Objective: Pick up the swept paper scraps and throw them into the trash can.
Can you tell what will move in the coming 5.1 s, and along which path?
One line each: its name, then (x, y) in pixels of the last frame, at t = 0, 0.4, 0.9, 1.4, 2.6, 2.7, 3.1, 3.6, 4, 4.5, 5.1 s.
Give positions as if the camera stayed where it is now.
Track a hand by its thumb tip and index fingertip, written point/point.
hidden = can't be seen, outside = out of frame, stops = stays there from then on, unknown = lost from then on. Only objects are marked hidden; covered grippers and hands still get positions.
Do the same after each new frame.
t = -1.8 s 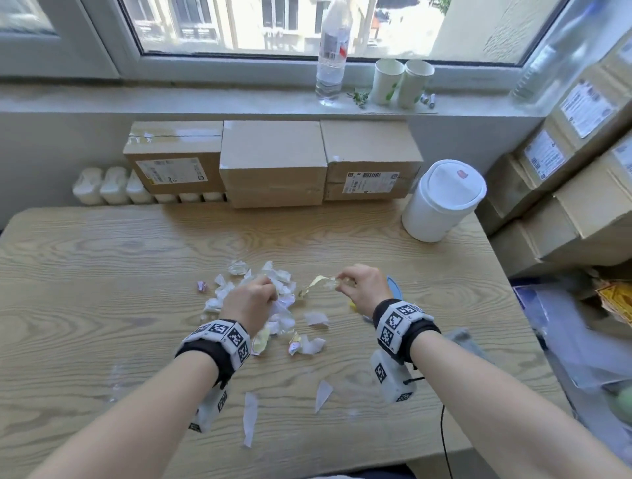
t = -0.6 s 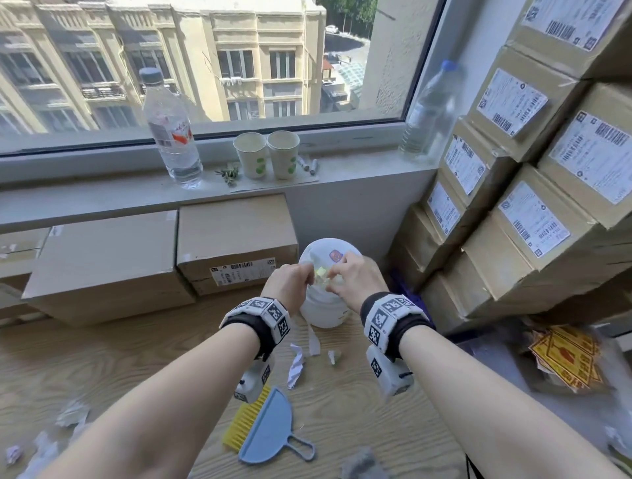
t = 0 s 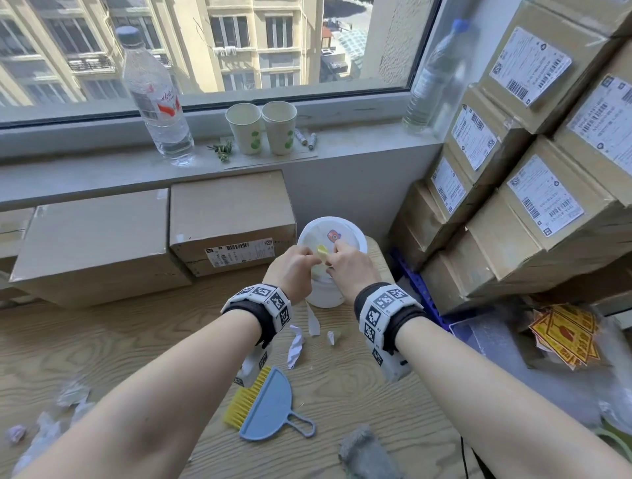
white paper strips: (295, 348) (295, 348) (295, 348) (295, 348) (295, 318) (295, 315) (310, 255) hidden hidden hidden hidden
yellow paper scrap: (322, 250) (325, 254) (322, 268) (322, 268) (322, 268) (322, 268) hidden hidden hidden hidden hidden
tiny white paper scrap: (331, 338) (331, 338) (331, 338) (331, 338) (327, 330) (323, 319) (332, 268) hidden hidden hidden hidden
white trash can swing lid: (332, 239) (332, 239) (332, 239) (332, 239) (332, 239) (332, 239) (332, 239) (332, 239) (335, 241) (311, 253) (311, 253)
left hand: (304, 269)/(320, 263) (304, 273)/(304, 257) (301, 275)/(310, 261) (286, 339)/(293, 314) (299, 322)/(299, 321) (298, 311)/(294, 309) (310, 255)/(308, 251) (316, 266)/(326, 253) (319, 262)/(317, 261) (307, 285)/(305, 287) (169, 409)/(175, 382)
right hand: (325, 260)/(328, 258) (339, 262)/(333, 256) (335, 275)/(331, 268) (331, 334)/(326, 316) (325, 337)/(325, 326) (321, 325)/(322, 317) (329, 269)/(332, 265) (332, 270)/(337, 277) (331, 282)/(337, 277) (322, 294)/(323, 285) (208, 404)/(216, 368)

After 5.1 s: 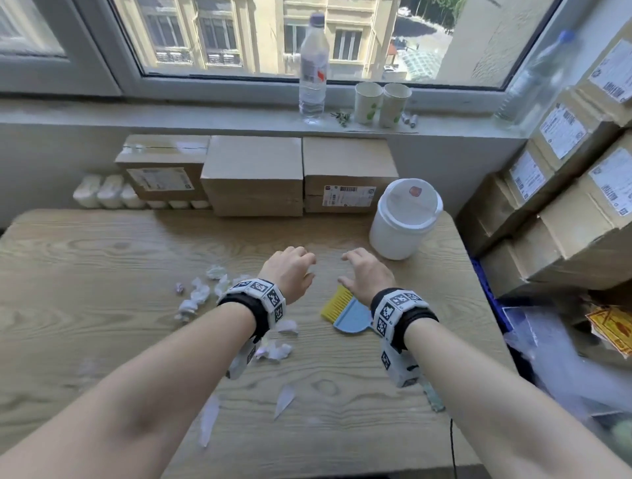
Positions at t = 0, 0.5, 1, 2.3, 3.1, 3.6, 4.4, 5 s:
bunch of white and yellow paper scraps: hidden (228, 323) (232, 325) (230, 316) (395, 216) (409, 210) stops
left hand: (316, 270)/(316, 258) (206, 337)/(206, 308) (217, 330)/(221, 304) (210, 327)/(213, 324) (375, 206)/(374, 212) (398, 208)/(400, 210) (402, 214)/(401, 204) (401, 212)/(404, 202)
right hand: (337, 277)/(341, 257) (235, 330)/(240, 300) (231, 333)/(230, 311) (238, 320)/(236, 309) (408, 214)/(409, 205) (416, 206)/(414, 199) (415, 211)/(413, 206) (410, 213)/(414, 212)

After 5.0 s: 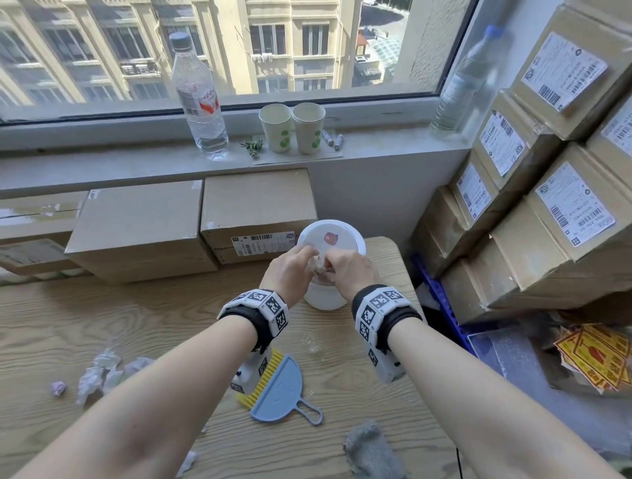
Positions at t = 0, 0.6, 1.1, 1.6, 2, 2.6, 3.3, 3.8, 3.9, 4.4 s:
bunch of white and yellow paper scraps: (319, 265) (335, 263) (321, 268) (327, 262) (324, 272) (328, 263) (328, 267) (317, 273) (318, 272) hidden
left hand: (312, 270)/(316, 255) (329, 273)/(330, 279) (309, 268)/(329, 246) (315, 268)/(320, 253) (318, 267)/(325, 268) (318, 263)/(318, 264) (322, 272)/(313, 263) (311, 277)/(312, 266) (309, 277)/(312, 266) (300, 325)/(305, 312)
right hand: (323, 270)/(330, 266) (335, 271)/(336, 253) (332, 275)/(324, 269) (346, 275)/(334, 268) (339, 279)/(326, 277) (327, 259)/(339, 248) (333, 259)/(338, 255) (328, 267)/(325, 267) (334, 272)/(326, 268) (317, 312)/(318, 299)

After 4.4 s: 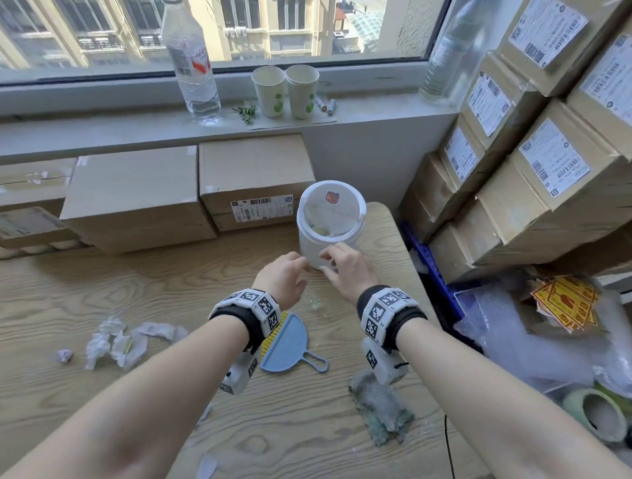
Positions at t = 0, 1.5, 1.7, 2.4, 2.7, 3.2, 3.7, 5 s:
bunch of crumpled white paper scraps: (126, 344) (126, 344) (126, 344) (126, 344) (126, 344) (117, 350) (135, 345) (140, 351)
left hand: (305, 279)/(309, 268) (293, 250)/(299, 240) (288, 254)/(289, 251) (171, 332)/(171, 325) (95, 395)/(104, 379) (103, 382)/(109, 341) (130, 362)/(139, 333) (138, 363)/(143, 342)
right hand: (321, 266)/(321, 255) (342, 221)/(339, 220) (336, 227)/(334, 229) (222, 302)/(231, 284) (153, 371)/(167, 352) (135, 383)/(132, 339) (136, 365)/(140, 336) (144, 363)/(144, 344)

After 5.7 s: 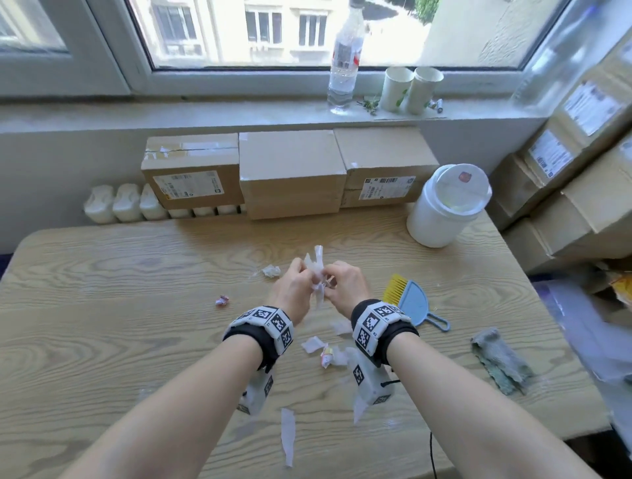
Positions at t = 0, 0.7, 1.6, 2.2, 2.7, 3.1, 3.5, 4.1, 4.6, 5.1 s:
bunch of crumpled white paper scraps: (318, 277) (468, 196) (464, 190) (470, 195) (466, 196) (461, 209) hidden hidden hidden hidden
left hand: (310, 286)/(316, 281) (458, 208)/(459, 200) (457, 199)/(451, 196) (460, 198)/(456, 189) (455, 199)/(454, 194) (445, 211)/(450, 203) (447, 213)/(453, 204) (356, 243)/(351, 233) (294, 331)/(295, 315) (332, 363)/(328, 347)
right hand: (319, 287)/(318, 283) (461, 208)/(457, 202) (466, 197)/(467, 197) (477, 200)/(467, 198) (472, 194)/(463, 195) (469, 206)/(461, 207) (470, 213)/(457, 212) (388, 241)/(385, 226) (319, 326)/(318, 306) (330, 357)/(329, 331)

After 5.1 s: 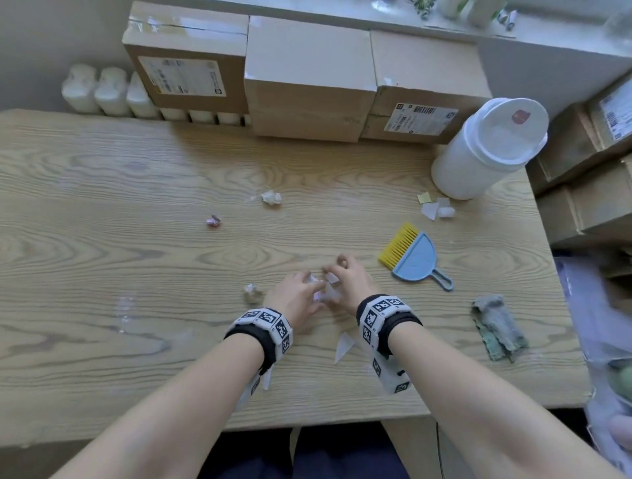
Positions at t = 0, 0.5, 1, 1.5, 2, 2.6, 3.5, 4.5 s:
small cluster of white paper scraps: (325, 288) (328, 284) (423, 197) (499, 145) hidden hidden hidden hidden
crumpled white paper ball: (271, 198) (271, 198) (271, 198) (271, 198) (271, 198) (271, 198) (267, 202) (501, 147)
left hand: (323, 302)/(321, 286) (320, 285)/(323, 282) (413, 196)/(411, 197) (506, 129)/(500, 133) (494, 141)/(496, 135) (393, 175)/(389, 170) (218, 227)/(225, 218) (471, 140)/(468, 141)
right hand: (321, 296)/(325, 270) (340, 280)/(334, 281) (448, 196)/(446, 197) (520, 140)/(516, 143) (504, 153)/(508, 126) (420, 174)/(420, 155) (274, 205)/(267, 200) (503, 146)/(502, 148)

